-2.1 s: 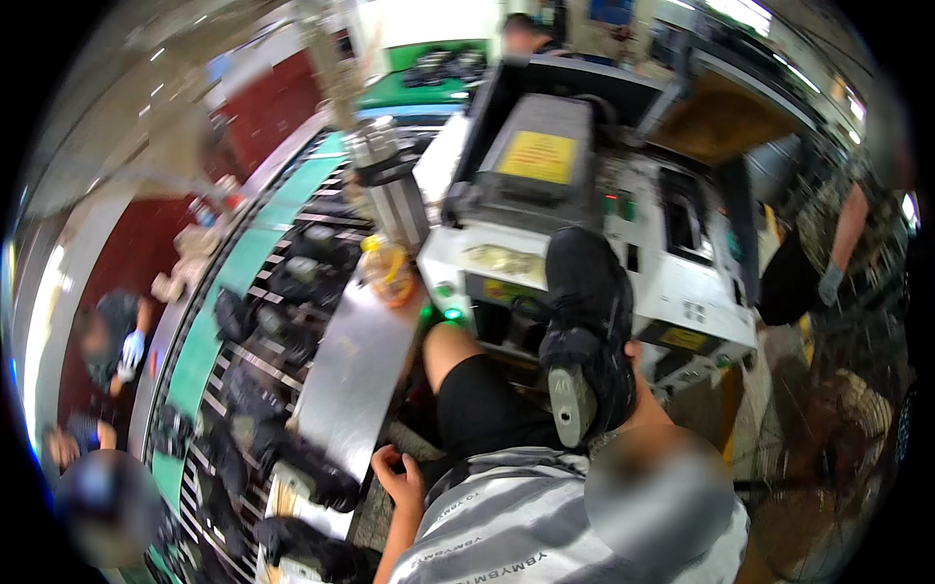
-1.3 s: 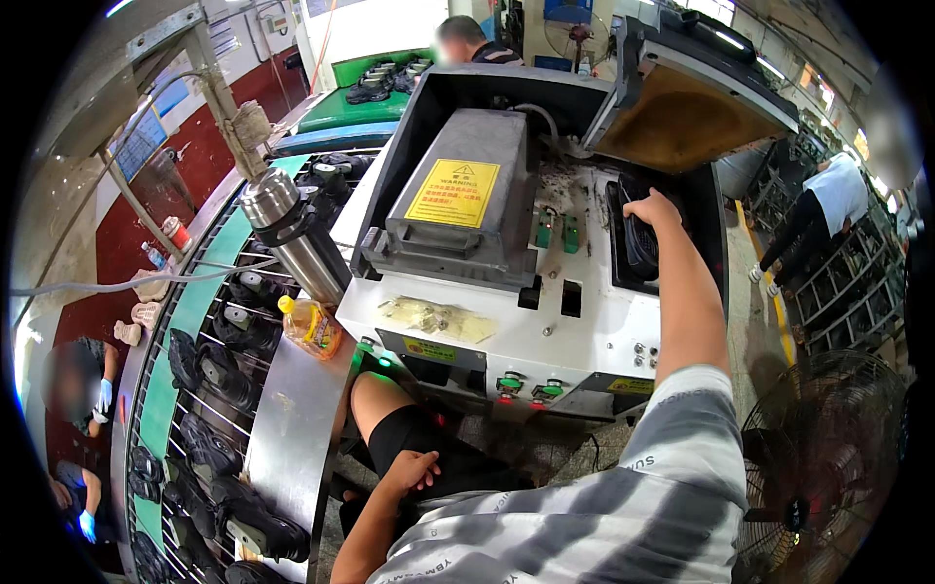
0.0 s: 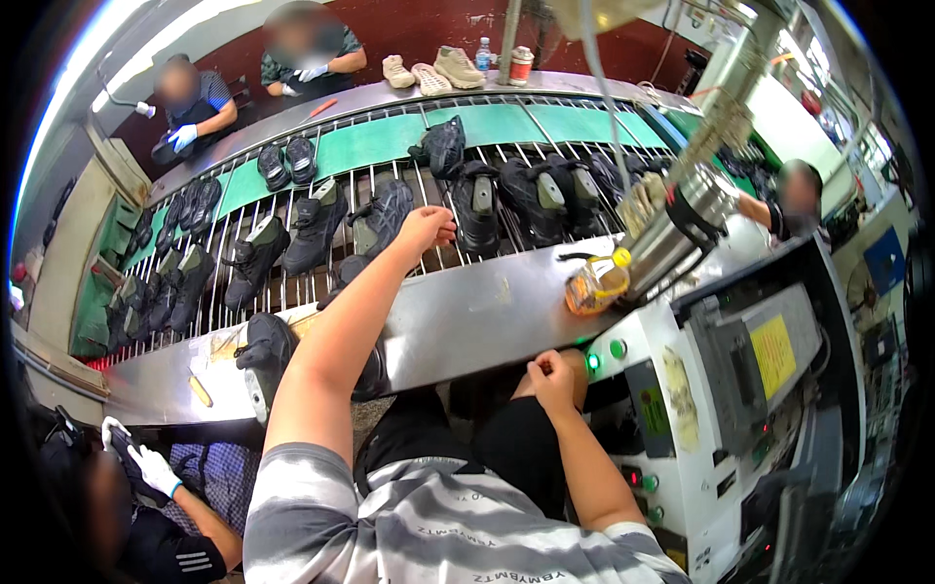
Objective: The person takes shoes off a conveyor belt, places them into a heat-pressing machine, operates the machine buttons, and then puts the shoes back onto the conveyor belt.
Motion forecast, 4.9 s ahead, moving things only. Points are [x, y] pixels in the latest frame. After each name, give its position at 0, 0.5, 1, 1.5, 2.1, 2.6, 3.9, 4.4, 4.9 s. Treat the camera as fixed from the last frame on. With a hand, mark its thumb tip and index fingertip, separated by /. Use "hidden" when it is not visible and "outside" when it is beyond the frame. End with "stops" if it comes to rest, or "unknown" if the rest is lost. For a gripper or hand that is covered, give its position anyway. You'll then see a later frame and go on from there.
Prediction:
black sneaker on green last: [443, 146] [440, 143] [434, 133] [464, 407] [454, 338] [456, 331] [435, 333] [456, 339] [546, 400]
black sneaker on green last: hidden hidden hidden hidden hidden [758, 362] [589, 334] [327, 289] [413, 283]
left hand: [450, 216]/[453, 217] [465, 170]/[431, 162] [414, 137]/[417, 146] [387, 381]/[412, 389] [484, 306]/[467, 270] [470, 319]/[453, 271] [482, 399]/[482, 348] [298, 320]/[320, 294] [408, 311]/[392, 289]
right hand: [532, 366]/[537, 369] [498, 330]/[505, 336] [499, 325]/[506, 330] [577, 386]/[544, 368] [452, 428]/[444, 433] [680, 388]/[698, 380] [565, 383]/[572, 347] [462, 338]/[487, 322] [590, 416]/[549, 387]

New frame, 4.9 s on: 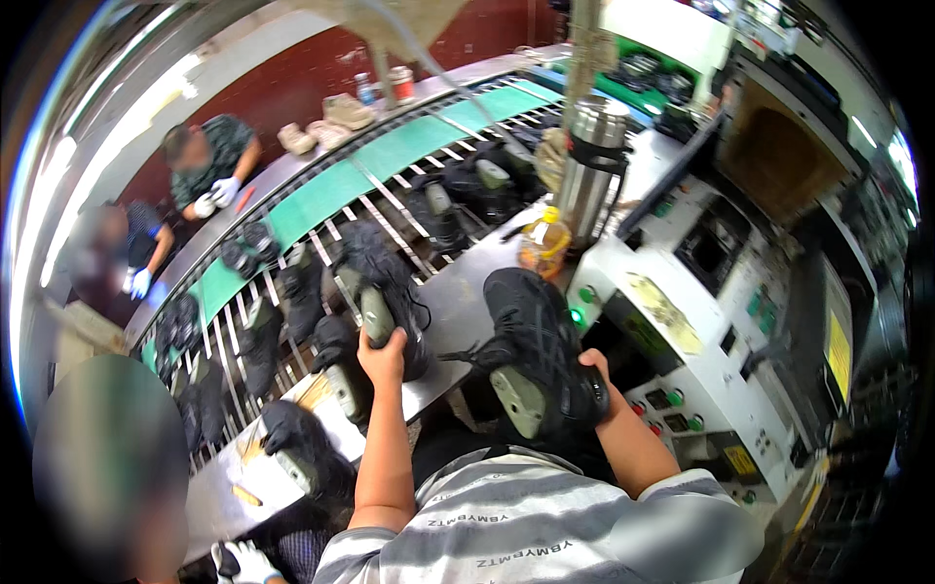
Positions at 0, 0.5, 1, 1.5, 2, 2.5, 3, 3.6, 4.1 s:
black sneaker on green last: hidden hidden [802, 349] [802, 349] [795, 349] [827, 394] [706, 352] [483, 310] [483, 317]
black sneaker on green last: [538, 355] [735, 251] [716, 240] [720, 239] [720, 239] hidden hidden hidden hidden
black sneaker on green last: [389, 307] [410, 317] [404, 329] [404, 329] [404, 329] [404, 329] [404, 329] [404, 329] [402, 338]
left hand: [396, 332]/[376, 320] [411, 348]/[383, 337] [458, 416]/[451, 400] [549, 319]/[545, 308] [510, 359]/[520, 359] [523, 367]/[534, 363] [607, 362]/[618, 319] [508, 362]/[485, 324] [410, 329]/[390, 297]
right hand: [581, 353]/[538, 344] [742, 257]/[764, 245] [717, 220]/[741, 224] [717, 279]/[735, 267] [805, 338]/[826, 334] [796, 393]/[822, 413] [684, 397]/[683, 362] [509, 302]/[498, 308] [481, 297]/[468, 291]

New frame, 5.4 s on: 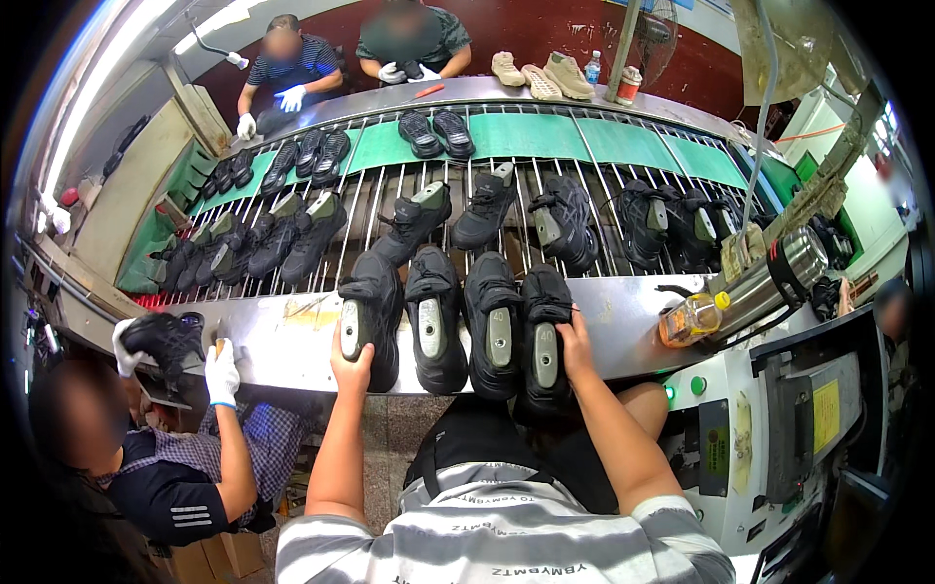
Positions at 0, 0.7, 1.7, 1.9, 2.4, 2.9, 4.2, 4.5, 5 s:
black sneaker on green last: [545, 339] [541, 328] [535, 317] [539, 305] [546, 309] stops
black sneaker on green last: hidden hidden hidden hidden hidden hidden [343, 237] [343, 237] [369, 223]
left hand: [366, 349]/[343, 325] [433, 316]/[420, 275] [508, 237]/[510, 232] [516, 229]/[519, 225] [527, 271]/[534, 256] [529, 279]/[540, 261] [475, 279]/[476, 276] [438, 236]/[440, 238] [346, 203]/[338, 220]
right hand: [561, 325]/[568, 307] [528, 379]/[562, 349] [537, 366]/[555, 348] [524, 333]/[532, 322] [381, 311]/[379, 295] [384, 290]/[382, 277] [579, 319]/[580, 317] [578, 320]/[579, 318] [578, 329]/[580, 327]

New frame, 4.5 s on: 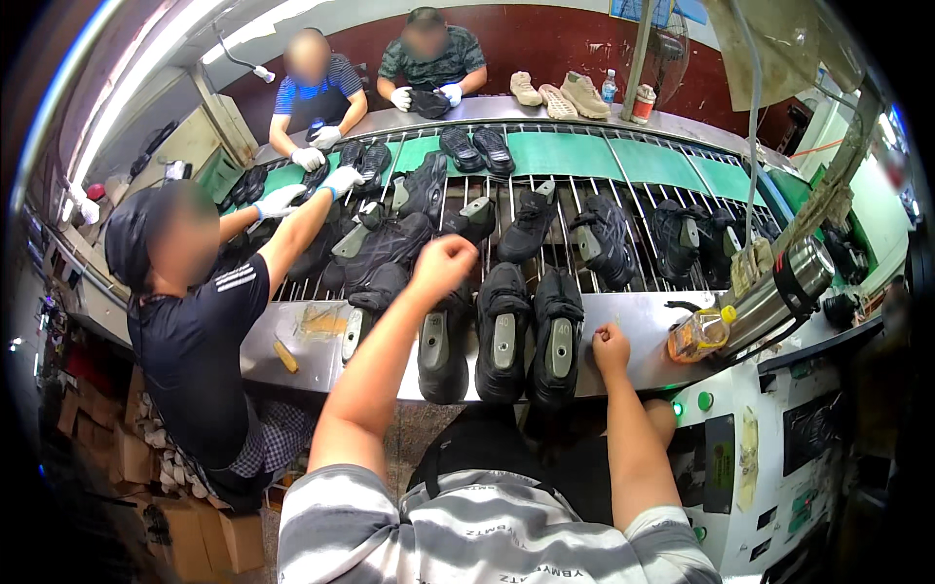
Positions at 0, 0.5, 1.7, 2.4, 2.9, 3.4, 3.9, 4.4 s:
black sneaker on green last: [380, 248] [402, 237] [715, 554] hidden [798, 565] [798, 566] [798, 566] hidden
left hand: [469, 251]/[470, 253] [380, 217]/[372, 233] [717, 502]/[701, 494] [631, 527]/[631, 522] [641, 517]/[639, 515] [679, 559]/[677, 559] [654, 390]/[653, 388] [618, 334]/[615, 330]
right hand: [598, 335]/[599, 333] [598, 343]/[599, 342] [681, 520]/[732, 483] unknown

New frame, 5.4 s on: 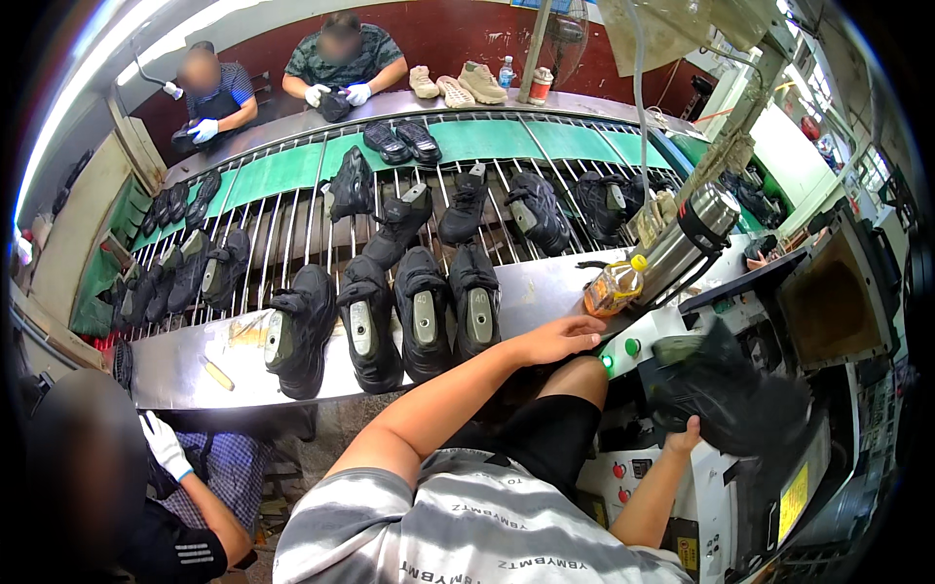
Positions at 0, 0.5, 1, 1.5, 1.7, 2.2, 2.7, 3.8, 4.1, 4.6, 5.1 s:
black sneaker on green last: [726, 394] [532, 308] [526, 304] [521, 308] [522, 307] [519, 300] stops
black sneaker on green last: [349, 184] [349, 184] [349, 184] [349, 186] [351, 181] [343, 215] [724, 393] [767, 349] [767, 349] [767, 349] hidden
left hand: [598, 344]/[604, 326] [542, 320]/[527, 283] [419, 213]/[418, 208] [374, 199]/[369, 183] [375, 195]/[364, 175] [287, 240]/[334, 216] [559, 338]/[550, 349] [536, 265]/[526, 275] [529, 258]/[519, 271] [521, 260]/[514, 271] [515, 250]/[505, 263]
right hand: [691, 416]/[698, 394] [566, 294]/[552, 300] [554, 293]/[537, 290] [545, 303]/[540, 295] [546, 303]/[537, 298] [540, 319]/[555, 294] [719, 421]/[715, 376] [703, 330]/[717, 316] [628, 342]/[631, 313] [654, 475]/[658, 472] [773, 499]/[788, 505]

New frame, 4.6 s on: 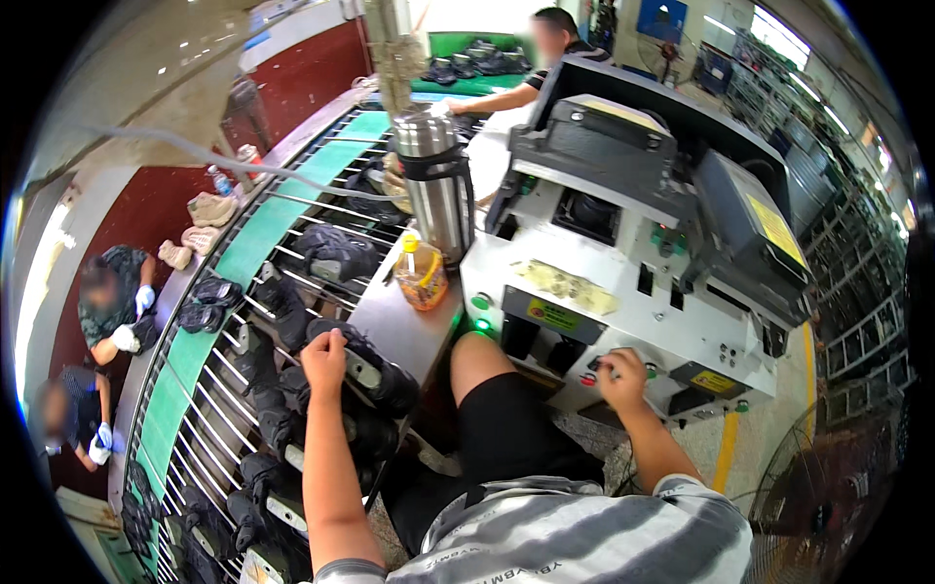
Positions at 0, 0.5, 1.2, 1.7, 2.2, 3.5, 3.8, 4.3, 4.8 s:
black sneaker on green last: hidden [745, 251] [768, 293] [630, 282] [228, 562] outside [280, 572] [217, 535] hidden
black sneaker on green last: hidden hidden [170, 490] [170, 490] [170, 490] [218, 406] [203, 418] [727, 273] [740, 239]
left hand: [334, 331]/[341, 342] [324, 329]/[329, 343] [348, 318]/[350, 326] [440, 428]/[418, 377] outside/[240, 573] outside outside [302, 513]/[302, 508] [492, 431]/[493, 427]
right hand: [604, 363]/[604, 360] [733, 262]/[752, 251] [724, 300]/[749, 298] [629, 323]/[614, 291] [356, 495]/[316, 472] [226, 401]/[203, 399] [239, 414]/[194, 388] [725, 305]/[767, 248] [741, 226]/[761, 215]

